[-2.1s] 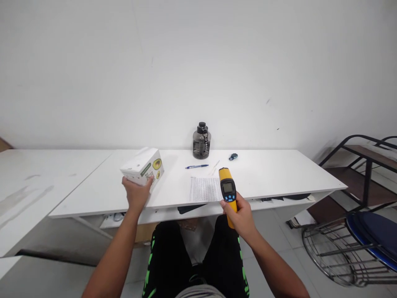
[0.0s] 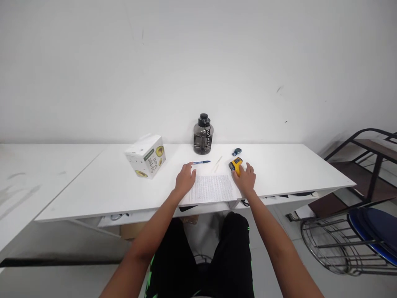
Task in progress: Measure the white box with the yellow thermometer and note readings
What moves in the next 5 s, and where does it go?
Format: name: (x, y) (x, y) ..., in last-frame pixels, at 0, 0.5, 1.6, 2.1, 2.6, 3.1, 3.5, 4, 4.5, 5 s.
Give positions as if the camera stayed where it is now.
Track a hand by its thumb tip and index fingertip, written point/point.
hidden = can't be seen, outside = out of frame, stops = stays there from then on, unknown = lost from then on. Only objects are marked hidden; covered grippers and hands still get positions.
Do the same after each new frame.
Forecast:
blue pen: (201, 162) (202, 162) (199, 173) (213, 173) (210, 170) stops
right hand: (235, 171)/(240, 166) (231, 165)/(234, 159) (206, 168)/(201, 166) (200, 166)/(201, 171) (197, 169)/(202, 175) stops

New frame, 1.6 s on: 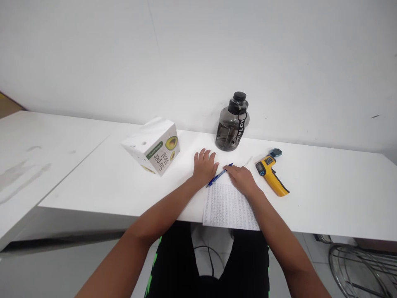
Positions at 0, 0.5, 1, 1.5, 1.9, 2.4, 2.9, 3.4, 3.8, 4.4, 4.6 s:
blue pen: (220, 175) (241, 185) (236, 178) (236, 178) (236, 177) (236, 177) (237, 177) (238, 176) (238, 176) (244, 179) (241, 180)
right hand: (229, 171)/(223, 167) (224, 173)/(224, 178) (218, 174)/(224, 183) (218, 174)/(222, 183) (218, 174)/(223, 183) (218, 174)/(224, 184) (219, 173)/(225, 183) (219, 173)/(225, 183) (219, 173)/(226, 183) (227, 166)/(225, 171) (226, 166)/(222, 169)

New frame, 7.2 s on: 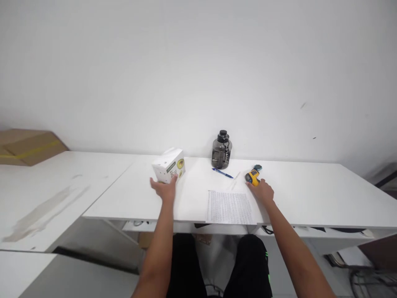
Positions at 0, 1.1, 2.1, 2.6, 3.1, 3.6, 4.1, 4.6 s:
white Super Meal box: (169, 166) (185, 209) (186, 215) (187, 218) (188, 218) (197, 206) stops
yellow infrared thermometer: (253, 177) (230, 255) (227, 257) (229, 256) (230, 256) (230, 245) stops
left hand: (175, 177)/(151, 177) (187, 226)/(175, 221) (194, 237)/(175, 219) (196, 240)/(179, 218) (195, 242)/(180, 221) (202, 224)/(186, 219) (203, 219)/(187, 216) (201, 224)/(185, 216)
right hand: (246, 182)/(257, 183) (235, 268)/(227, 275) (239, 273)/(215, 273) (242, 275)/(215, 276) (241, 277)/(214, 274) (243, 245)/(220, 243) (240, 241)/(219, 241) (240, 248)/(220, 241)

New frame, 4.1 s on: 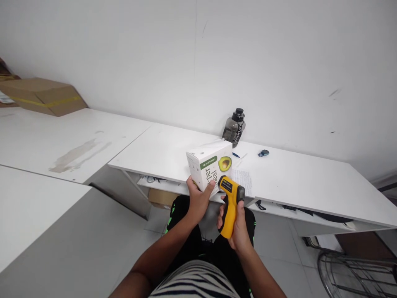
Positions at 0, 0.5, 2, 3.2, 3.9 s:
white Super Meal box: (210, 166) (208, 166) (209, 162) (193, 130) (193, 130)
yellow infrared thermometer: (231, 199) (232, 199) (232, 196) (256, 162) (255, 165)
blue pen: (236, 155) (236, 155) (236, 155) (236, 155) (223, 129)
left hand: (212, 180)/(198, 176) (211, 182)/(196, 176) (209, 176)/(196, 171) (189, 140)/(173, 132) (225, 165)/(221, 164)
right hand: (242, 200)/(223, 199) (241, 204)/(223, 200) (240, 200)/(222, 197) (253, 168)/(258, 164) (231, 153)/(233, 154)

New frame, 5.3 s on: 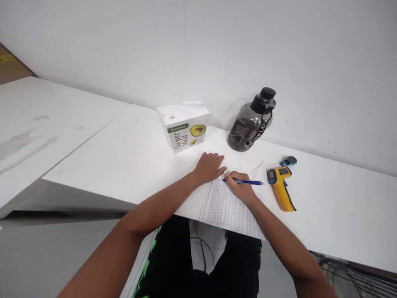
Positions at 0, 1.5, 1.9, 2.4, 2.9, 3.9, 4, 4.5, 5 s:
blue pen: (243, 181) (242, 181) (242, 182) (247, 184) (237, 175) (236, 163) (236, 163) (234, 164) (233, 167)
left hand: (225, 167)/(222, 159) (226, 167)/(222, 160) (225, 167)/(222, 160) (226, 167)/(222, 159) (226, 167)/(222, 159) (222, 162)/(223, 158) (221, 159)/(222, 157) stops
right hand: (225, 174)/(230, 185) (225, 173)/(230, 185) (226, 173)/(231, 185) (229, 171)/(232, 182) (239, 168)/(239, 160) (246, 161)/(247, 158) (246, 161)/(246, 158) (242, 164)/(244, 159) (239, 167)/(239, 165)

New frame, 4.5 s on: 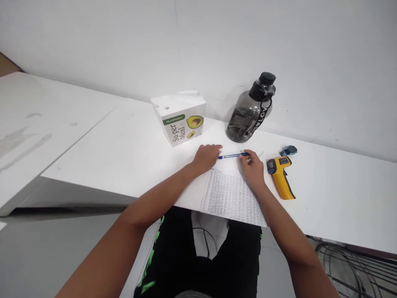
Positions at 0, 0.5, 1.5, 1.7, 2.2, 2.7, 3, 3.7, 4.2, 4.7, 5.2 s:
white Super Meal box: (179, 118) (179, 118) (179, 118) (179, 118) (176, 125) (157, 171) (172, 219) (212, 293) outside outside (162, 172)
yellow infrared thermometer: (280, 174) (280, 174) (282, 171) (283, 172) (288, 174) (317, 212) outside hidden hidden hidden outside
blue pen: (233, 156) (232, 158) (252, 182) stops
left hand: (219, 151)/(221, 148) (218, 151)/(222, 149) (208, 153)/(204, 138) (175, 126)/(132, 104) (178, 137)/(156, 127) (142, 175)/(128, 163) (132, 219)/(136, 191) outside/(166, 224) outside/(166, 246) outside/(155, 242) (155, 177)/(130, 171)
right hand: (241, 155)/(243, 151) (238, 159)/(238, 157) (270, 173)/(281, 174) (271, 173)/(280, 174) (276, 173)/(283, 172) (305, 200)/(289, 192) outside/(268, 291) unknown

